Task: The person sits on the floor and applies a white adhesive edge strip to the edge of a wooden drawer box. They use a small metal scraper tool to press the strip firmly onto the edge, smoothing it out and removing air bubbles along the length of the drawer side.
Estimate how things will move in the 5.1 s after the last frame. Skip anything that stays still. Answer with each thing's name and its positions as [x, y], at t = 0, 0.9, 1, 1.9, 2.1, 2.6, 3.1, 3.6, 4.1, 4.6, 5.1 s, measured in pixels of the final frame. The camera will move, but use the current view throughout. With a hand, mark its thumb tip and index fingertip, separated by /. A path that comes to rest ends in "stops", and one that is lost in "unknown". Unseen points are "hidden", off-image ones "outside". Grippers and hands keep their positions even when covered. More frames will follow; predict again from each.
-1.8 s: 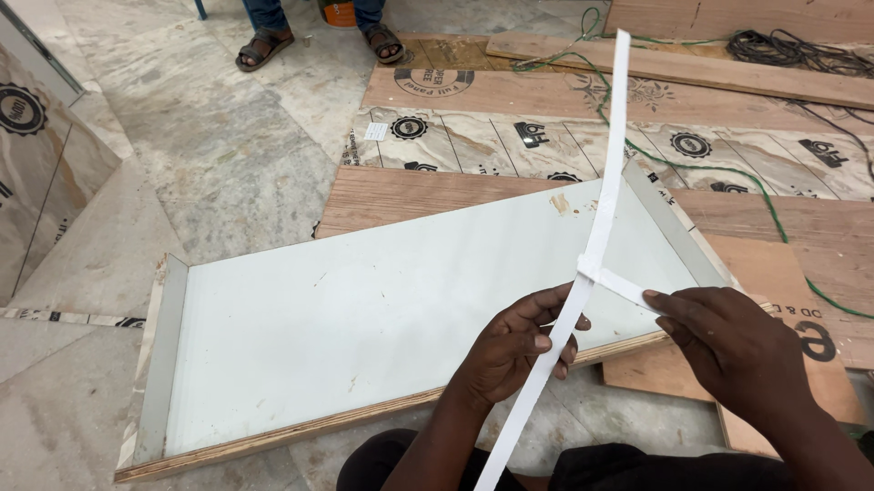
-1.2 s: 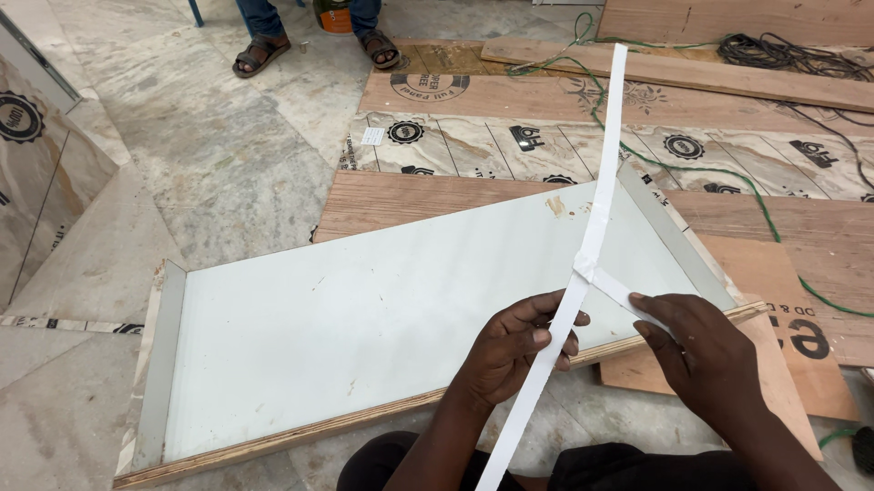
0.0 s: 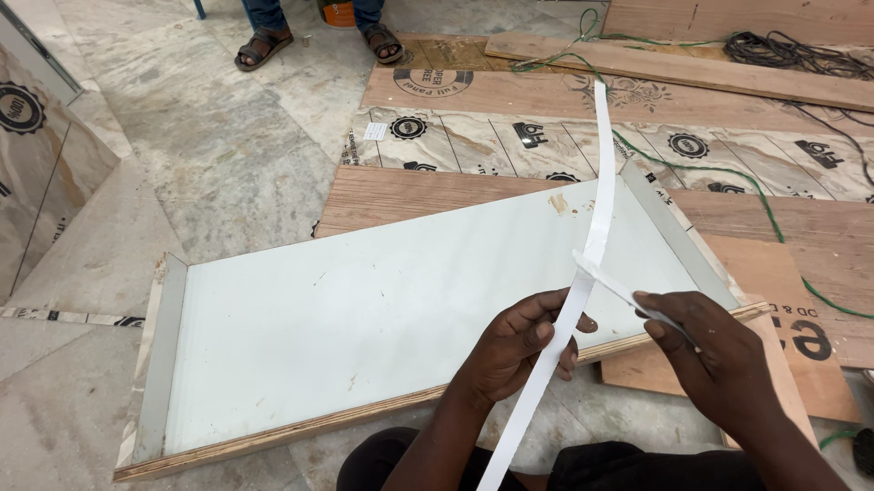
long white edge banding strip: [583, 280] [589, 272] [590, 269] [584, 289] [582, 292] [604, 253] [581, 283] [626, 277] [678, 345] [658, 353] [614, 311]
small flat glue spreader: [625, 295] [638, 293] [630, 297] [629, 295] [639, 315] [640, 292] [634, 286] [796, 344] outside outside outside
left hand: [545, 320]/[578, 295] [546, 327]/[579, 295] [547, 328]/[580, 295] [553, 328]/[580, 290] [553, 325]/[580, 288] [553, 328]/[583, 293] [547, 323]/[572, 295] [586, 336]/[608, 307] [650, 378]/[665, 360] [626, 393]/[632, 399] [557, 378]/[559, 383]
right hand: [645, 329]/[637, 300] [671, 331]/[662, 300] [661, 336]/[654, 304] [655, 334]/[650, 305] [677, 353]/[667, 319] [669, 330]/[660, 298] [658, 322]/[654, 295] [804, 387]/[795, 368] outside outside outside

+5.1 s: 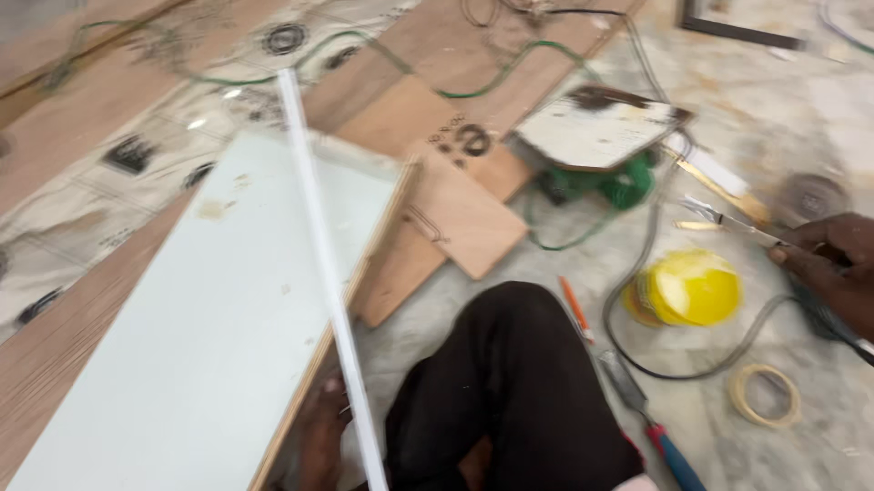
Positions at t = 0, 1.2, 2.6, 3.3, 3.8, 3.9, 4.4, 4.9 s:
long white edge banding strip: [332, 284] [327, 273] [338, 272] [340, 336] [333, 323] stops
small flat glue spreader: [742, 226] [743, 305] [745, 323] [465, 313] [391, 303] [389, 304] [369, 309] [376, 326]
left hand: [330, 390]/[346, 378] [321, 387]/[333, 393] [321, 377]/[343, 374] [361, 439]/[370, 420] [355, 422]/[361, 396] [353, 419]/[360, 391] [342, 420]/[349, 387] [347, 418]/[354, 387]
right hand: [768, 259]/[778, 255] [773, 309]/[769, 303] [762, 338]/[745, 336] [488, 333]/[483, 319] [411, 321]/[404, 305] [405, 319]/[404, 309] [384, 331]/[387, 310] [396, 344]/[390, 323]

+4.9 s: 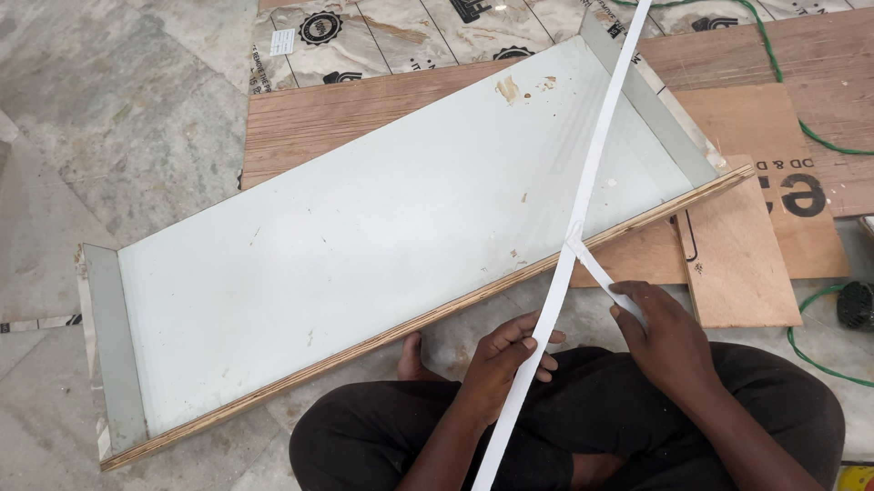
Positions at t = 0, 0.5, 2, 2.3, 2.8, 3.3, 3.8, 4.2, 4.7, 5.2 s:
small flat glue spreader: [605, 281] [600, 303] [627, 343] [627, 337] [642, 287] [643, 270] [638, 237] [600, 241] [603, 228] [611, 224]
left hand: [535, 337]/[549, 315] [534, 337]/[549, 315] [531, 334]/[542, 309] [529, 331]/[542, 310] [526, 324]/[539, 310] [522, 322]/[533, 316] [521, 321]/[535, 301] stops
right hand: [615, 311]/[618, 288] [622, 342]/[617, 315] [651, 357]/[633, 358] [647, 353]/[632, 347] [656, 314]/[649, 304] [659, 291]/[643, 286] [648, 260]/[646, 250] [612, 263]/[613, 251] [613, 246]/[613, 235] [623, 246]/[622, 229]

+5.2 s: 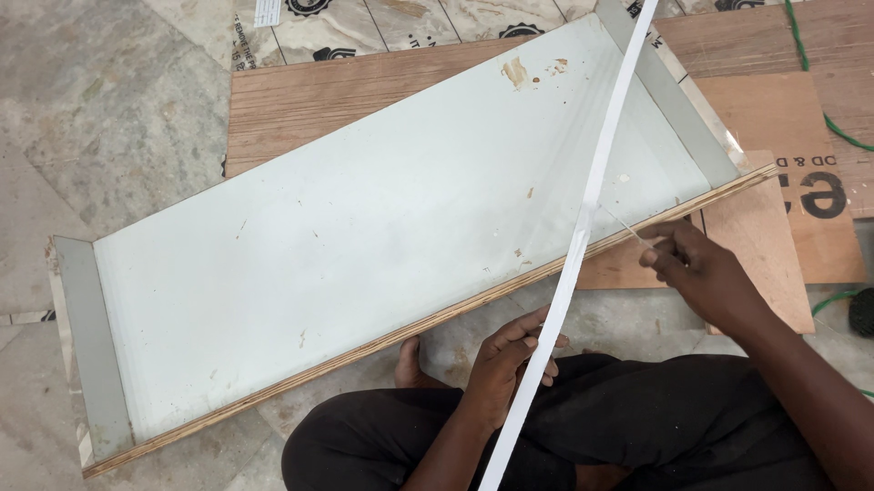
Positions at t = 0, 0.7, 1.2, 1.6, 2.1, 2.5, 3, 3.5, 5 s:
small flat glue spreader: [632, 232] [627, 228] [612, 238] [631, 216] [614, 229] [615, 226] [647, 225] [615, 240] [629, 296]
right hand: [645, 257]/[643, 237] [642, 245]/[637, 231] [631, 251]/[622, 234] [646, 231]/[638, 218] [632, 246]/[622, 231] [616, 242]/[618, 224] [664, 246]/[660, 231] [636, 256]/[627, 237] [643, 319]/[645, 296]

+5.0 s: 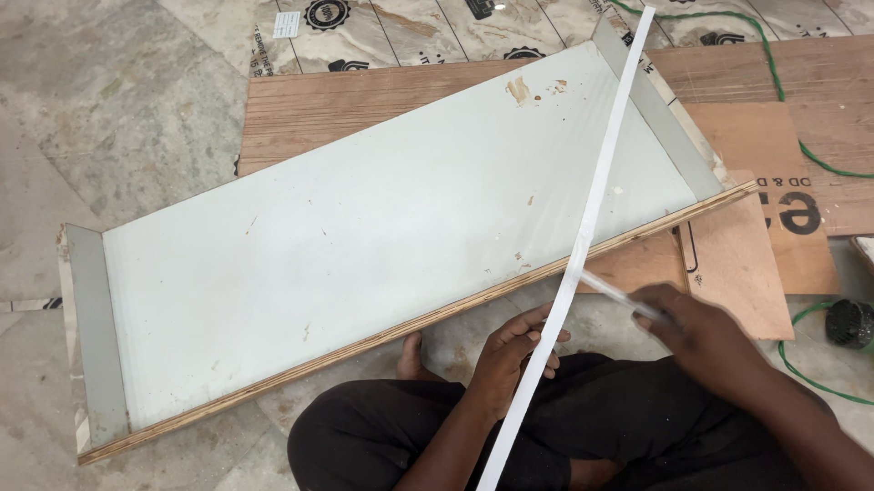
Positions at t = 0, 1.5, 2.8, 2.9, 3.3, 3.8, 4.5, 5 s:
long white edge banding strip: [580, 248] [575, 253] [573, 260] [574, 257] [573, 257] [572, 255] [568, 263] [559, 269]
small flat glue spreader: [621, 297] [624, 257] [614, 276] [609, 283] [601, 324] [618, 276] [603, 296] [584, 330]
left hand: [537, 333]/[554, 308] [535, 336]/[551, 321] [541, 332]/[557, 315] [540, 331]/[556, 315] [538, 329]/[555, 312] [536, 330]/[554, 312] [528, 351]/[549, 335] [525, 362]/[545, 348]
right hand: [635, 319]/[637, 298] [635, 274]/[631, 253] [626, 293]/[623, 275] [623, 304]/[619, 285] [609, 355]/[610, 324] [636, 299]/[632, 274] [618, 320]/[613, 305] [592, 359]/[595, 337]

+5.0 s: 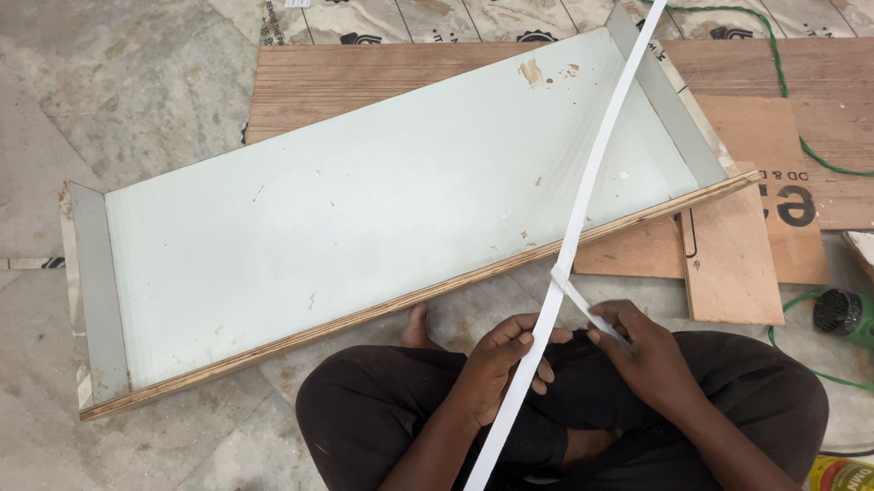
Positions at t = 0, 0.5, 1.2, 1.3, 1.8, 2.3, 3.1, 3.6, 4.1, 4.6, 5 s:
long white edge banding strip: [569, 245] [580, 244] [574, 250] [574, 250] [586, 234] [583, 233] [588, 231] [587, 234] [580, 235] stops
small flat glue spreader: [587, 308] [618, 253] [589, 297] [586, 299] [627, 296] [591, 313] [611, 302] [596, 317] [613, 309] [578, 334] [592, 327]
left hand: [531, 334]/[550, 322] [535, 332]/[552, 320] [534, 330]/[551, 325] [534, 330]/[551, 326] [541, 333]/[559, 324] [541, 336]/[558, 319] [543, 348]/[560, 320] [538, 345]/[557, 316] [535, 336]/[549, 323] stops
right hand: [594, 337]/[597, 316] [634, 277]/[637, 261] [603, 323]/[602, 304] [596, 327]/[597, 308] [643, 328]/[646, 310] [608, 338]/[606, 319] [626, 330]/[628, 312] [604, 345]/[610, 329] [630, 339]/[631, 324] [598, 363]/[596, 336] [601, 355]/[603, 334]

